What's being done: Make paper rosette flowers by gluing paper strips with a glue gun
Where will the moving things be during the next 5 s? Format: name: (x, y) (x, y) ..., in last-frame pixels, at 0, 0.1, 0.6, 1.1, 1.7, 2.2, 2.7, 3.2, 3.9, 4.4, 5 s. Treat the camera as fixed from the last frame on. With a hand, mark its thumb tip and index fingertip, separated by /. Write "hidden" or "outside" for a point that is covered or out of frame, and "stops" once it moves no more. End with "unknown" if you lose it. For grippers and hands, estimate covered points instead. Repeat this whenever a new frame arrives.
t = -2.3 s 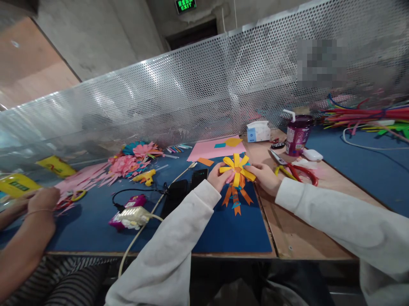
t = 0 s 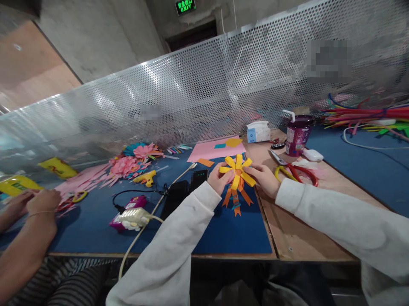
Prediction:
yellow and pink paper flower: (238, 172) (237, 172) (237, 171) (237, 171) (235, 174) (232, 181) (235, 183) (242, 174) (238, 175) (240, 167) (236, 166)
left hand: (236, 171)/(231, 166) (236, 170)/(231, 166) (237, 170)/(231, 168) (236, 170)/(231, 168) (221, 159)/(233, 170) (227, 174)/(230, 160) (234, 178)/(234, 163) (228, 164)/(228, 161) (238, 177)/(236, 167) (231, 165)/(231, 164) (229, 166)/(225, 161)
right hand: (242, 168)/(240, 169) (243, 166)/(241, 170) (241, 168)/(239, 169) (242, 168)/(240, 170) (243, 180)/(244, 177) (247, 180)/(236, 173) (237, 178)/(236, 166) (247, 163)/(251, 157) (241, 170)/(244, 164) (246, 165)/(250, 163) (249, 157)/(245, 163)

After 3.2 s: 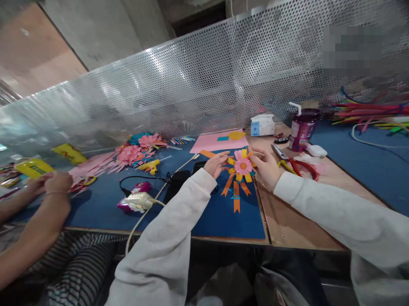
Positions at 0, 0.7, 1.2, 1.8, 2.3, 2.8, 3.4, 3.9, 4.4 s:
yellow and pink paper flower: (242, 166) (237, 166) (241, 158) (237, 158) (238, 159) (238, 159) (240, 159) (242, 159) (239, 161)
yellow glue gun: (150, 167) (150, 167) (150, 167) (150, 167) (150, 167) (150, 167) (150, 167) (150, 167) (153, 152)
left hand: (229, 156)/(229, 153) (237, 168)/(236, 159) (232, 157)/(231, 156) (229, 158)/(226, 153) (231, 158)/(227, 154) (238, 166)/(231, 158) (215, 153)/(211, 147) unknown
right hand: (248, 155)/(252, 150) (241, 162)/(244, 156) (246, 157)/(251, 156) (250, 149)/(246, 155) (242, 160)/(245, 158) (243, 160)/(246, 159) (244, 158)/(249, 156) (246, 158)/(245, 153) (245, 178)/(236, 174)

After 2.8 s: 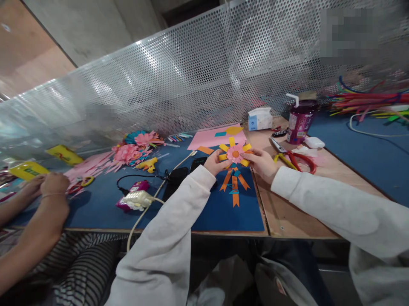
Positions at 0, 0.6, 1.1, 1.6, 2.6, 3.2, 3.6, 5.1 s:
yellow glue gun: (148, 164) (148, 164) (148, 164) (149, 150) (234, 134) (239, 137) (237, 137) (211, 126)
small teal paper square: (236, 173) (236, 173) (236, 173) (236, 173) (232, 154) (231, 156) (229, 156) (201, 148)
left hand: (236, 161)/(229, 153) (212, 149)/(208, 143) unknown
right hand: (240, 155)/(244, 153) (242, 152)/(247, 150) (244, 153)/(243, 148) (244, 172)/(235, 169) (234, 160)/(232, 153) (234, 161)/(233, 156) (238, 152)/(235, 162) (204, 141)/(207, 145)

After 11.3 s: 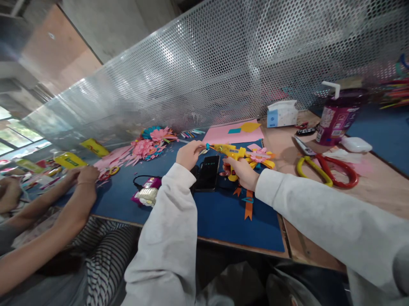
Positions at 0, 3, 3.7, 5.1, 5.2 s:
yellow glue gun: (233, 153) hidden (165, 159) stops
small teal paper square: (208, 146) hidden (167, 129) (270, 148) (273, 148)

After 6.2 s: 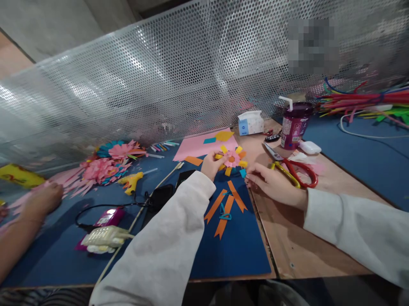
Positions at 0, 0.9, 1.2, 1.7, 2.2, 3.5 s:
yellow and pink paper flower: (231, 159) (236, 163) (237, 162) (241, 164) (241, 163) (238, 160)
left hand: (230, 156)/(222, 155) (235, 157)/(229, 158) (237, 159)/(229, 158) (239, 161)/(231, 160) (238, 160)/(229, 159) (233, 157)/(226, 157)
right hand: (248, 174)/(250, 180) (248, 176)/(246, 178) (248, 178)/(243, 179) (247, 179)/(242, 176) (246, 180)/(245, 178) (249, 174)/(247, 163)

